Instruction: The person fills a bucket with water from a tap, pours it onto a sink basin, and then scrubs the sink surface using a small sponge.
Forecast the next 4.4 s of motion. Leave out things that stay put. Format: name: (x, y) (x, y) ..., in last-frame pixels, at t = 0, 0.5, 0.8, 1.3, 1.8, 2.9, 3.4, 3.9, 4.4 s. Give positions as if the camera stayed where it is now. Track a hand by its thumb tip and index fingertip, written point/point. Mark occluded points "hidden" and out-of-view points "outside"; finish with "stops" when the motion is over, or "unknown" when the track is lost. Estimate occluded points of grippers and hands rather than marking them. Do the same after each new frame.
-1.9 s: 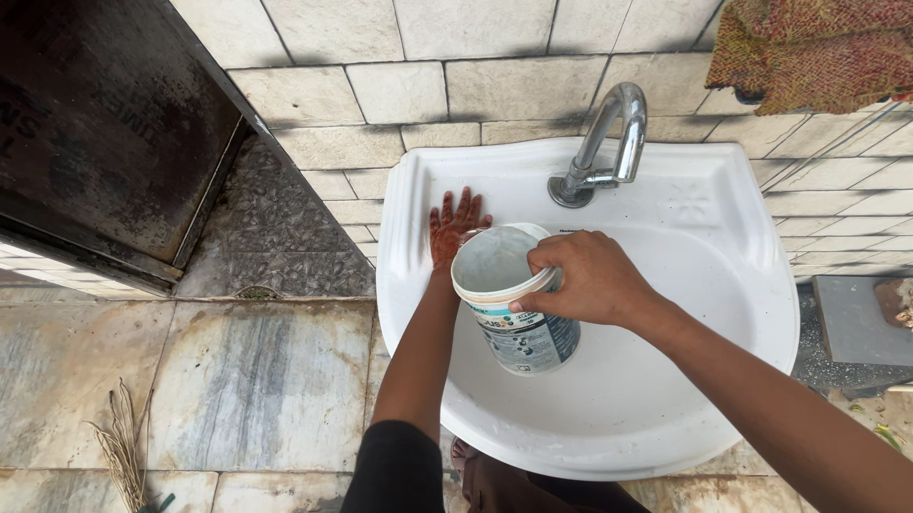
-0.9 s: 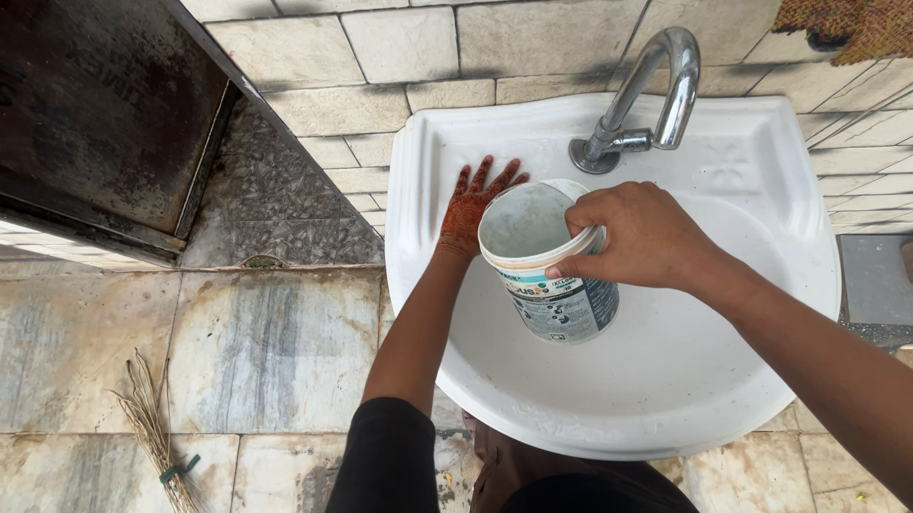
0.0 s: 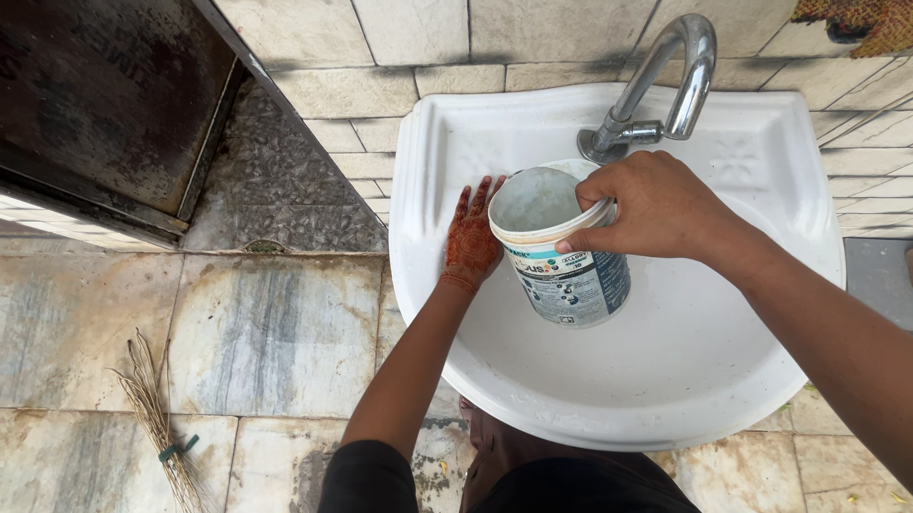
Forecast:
small white plastic bucket with blue label: (561, 245) (508, 208) (519, 181) (563, 214) (701, 237) (816, 216) (834, 210) (824, 214) (827, 206)
left hand: (501, 219)/(504, 182) (454, 158)/(450, 119) (448, 147)/(418, 106) (517, 176)/(508, 135) (621, 203)/(610, 157) (705, 167)/(726, 133) (711, 174)/(712, 134) (655, 206)/(657, 165) (700, 216)/(698, 170)
right hand: (564, 254)/(594, 220) (508, 209)/(543, 175) (517, 171)/(564, 150) (576, 206)/(618, 185) (716, 240)/(756, 212) (843, 216)/(884, 198) (870, 211)/outside (854, 215)/(895, 196) (861, 210)/(905, 187)

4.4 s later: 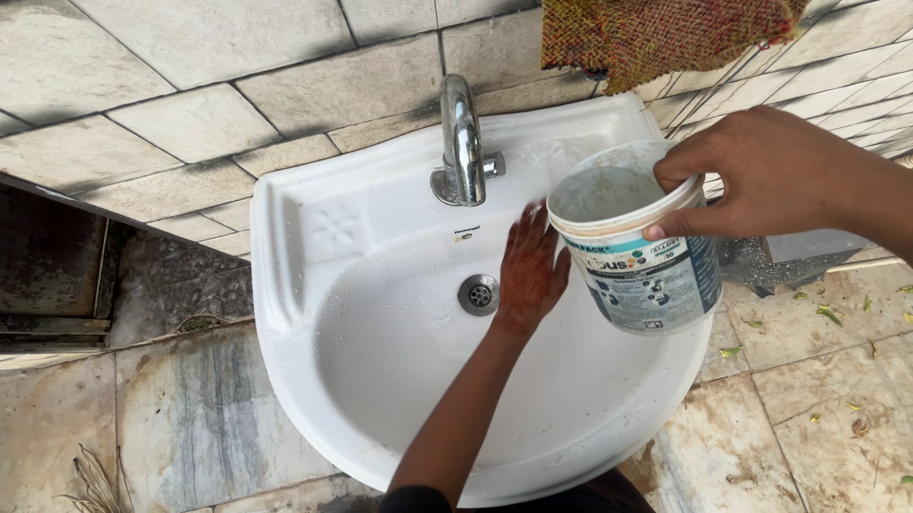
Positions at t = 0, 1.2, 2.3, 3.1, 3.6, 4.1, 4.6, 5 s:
small white plastic bucket with blue label: (635, 239) (787, 202) (799, 248) (793, 328) (800, 388) (803, 415) (774, 433) (726, 486)
left hand: (563, 244)/(549, 201) (623, 173)/(610, 130) (691, 223)/(688, 191) (697, 294)/(700, 255) (711, 380)/(734, 351) (703, 353)/(716, 313) (687, 389)/(704, 345) (678, 429)/(687, 373)
right hand: (659, 241)/(696, 209) (802, 199)/(839, 180) (827, 264)/(858, 239) (813, 348)/(830, 318) (825, 426)/(835, 389) (819, 454)/(837, 420) (813, 503)/(821, 452) outside/(803, 509)

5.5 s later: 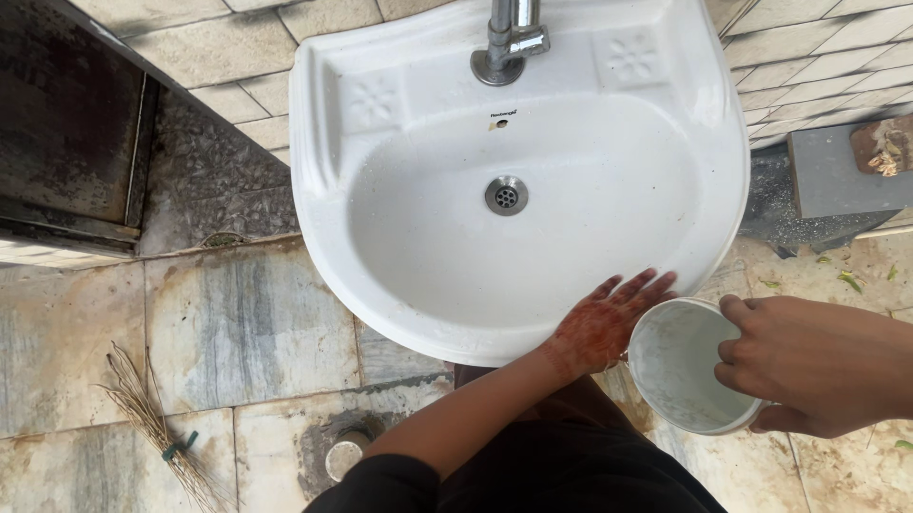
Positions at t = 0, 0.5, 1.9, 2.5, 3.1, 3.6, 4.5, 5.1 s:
small white plastic bucket with blue label: (693, 366) (616, 398) (366, 290) (356, 197) (393, 181) (469, 155) (598, 175) (607, 129)
left hand: (651, 344)/(672, 292) (536, 371)/(548, 325) (347, 238)/(336, 196) (357, 171)/(321, 132) (366, 161)/(352, 125) (469, 140)/(470, 99) (518, 143)/(520, 97) (565, 127)/(572, 87)
right hand: (766, 436)/(775, 379) (689, 465)/(696, 405) (358, 302)/(378, 254) (327, 191)/(350, 153) (366, 176)/(384, 136) (440, 125)/(479, 93) (591, 138)/(632, 119) (614, 108)/(644, 84)

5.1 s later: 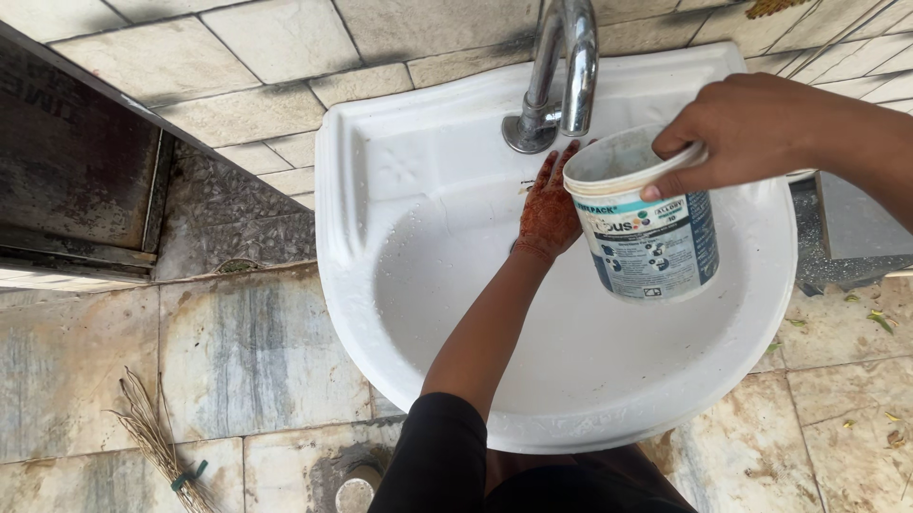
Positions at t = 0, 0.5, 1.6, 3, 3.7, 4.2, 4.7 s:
small white plastic bucket with blue label: (643, 217) (701, 225) (668, 247) (600, 246) (518, 273) (513, 306) (440, 253)
left hand: (590, 192)/(598, 153) (622, 170)/(624, 127) (599, 165)/(588, 123) (461, 194)/(480, 158) (443, 175)/(413, 148) (426, 232)/(406, 192) (396, 173)/(365, 134)
right hand: (653, 200)/(682, 171) (716, 167)/(745, 166) (672, 192)/(701, 187) (618, 236)/(665, 211) (488, 238)/(529, 209) (493, 305)/(530, 266) (399, 232)/(449, 193)

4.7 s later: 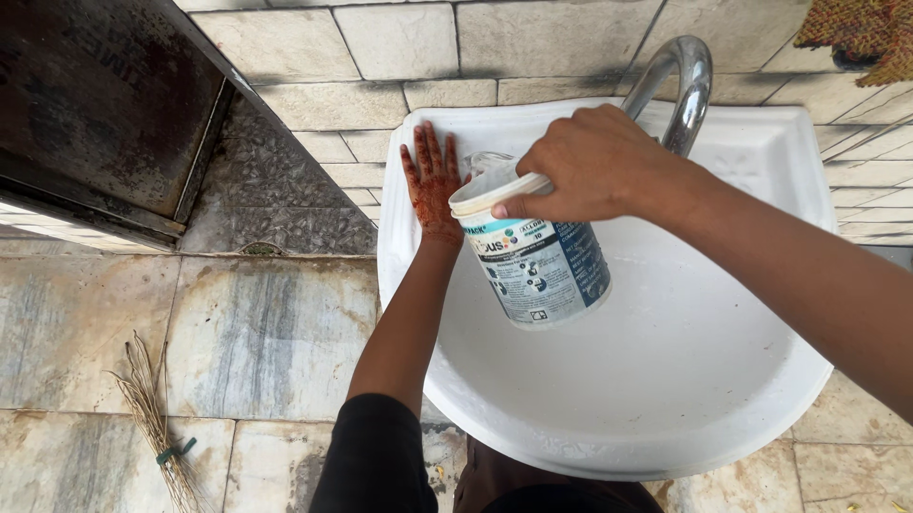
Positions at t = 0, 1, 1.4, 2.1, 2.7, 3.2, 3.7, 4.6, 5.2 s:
small white plastic bucket with blue label: (532, 248) (533, 261) (653, 309) (748, 264) (778, 283) (778, 285) (765, 271) (806, 259) (720, 311)
left hand: (468, 172)/(448, 130) (509, 195)/(492, 155) (591, 237)/(611, 200) (690, 218)/(707, 173) (708, 214)/(724, 174) (694, 237)/(711, 197) (701, 201)/(714, 161) (576, 203)/(563, 162) (520, 211)/(516, 171)
right hand: (502, 220)/(547, 193) (520, 243)/(573, 227) (686, 310)/(702, 285) (782, 232)/(797, 232) (812, 219)/(814, 235) (816, 286)/(840, 263) (800, 205)/(808, 228) (738, 227)/(795, 201) (719, 309)/(741, 272)

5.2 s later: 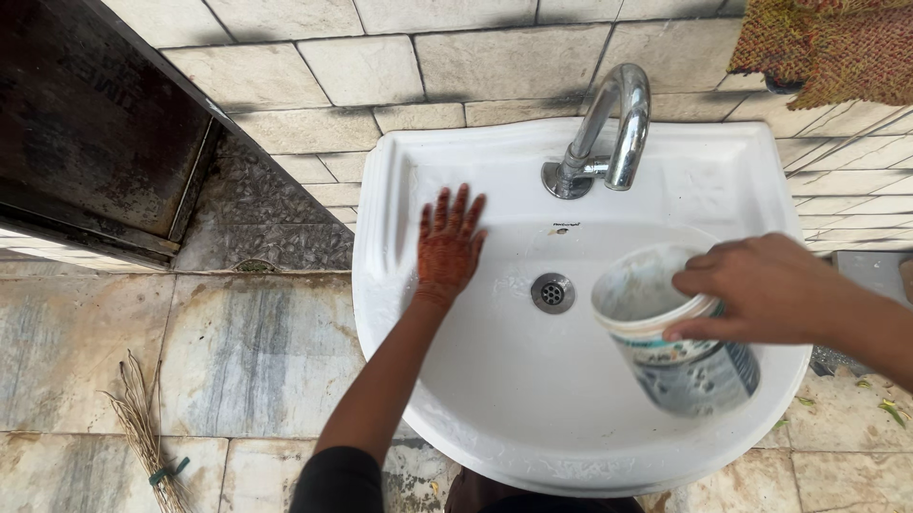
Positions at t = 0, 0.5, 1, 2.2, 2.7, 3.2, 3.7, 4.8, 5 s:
small white plastic bucket with blue label: (675, 331) (539, 284) (561, 298) (595, 304) stops
red and yellow woven cloth: (827, 47) (827, 47) (827, 47) (827, 47) (791, 36) (799, 18) outside outside outside
left hand: (487, 232)/(482, 194) (529, 236)/(526, 197) (518, 271)/(526, 232) (669, 266)/(671, 245) (829, 73)/(903, 9) (834, 73)/outside (847, 45)/outside outside outside
right hand: (670, 330)/(695, 291) (586, 211)/(571, 249) (629, 225)/(601, 259) (751, 233)/(764, 201) (877, 105)/outside (908, 52)/outside outside (795, 46)/outside (790, 44)/outside

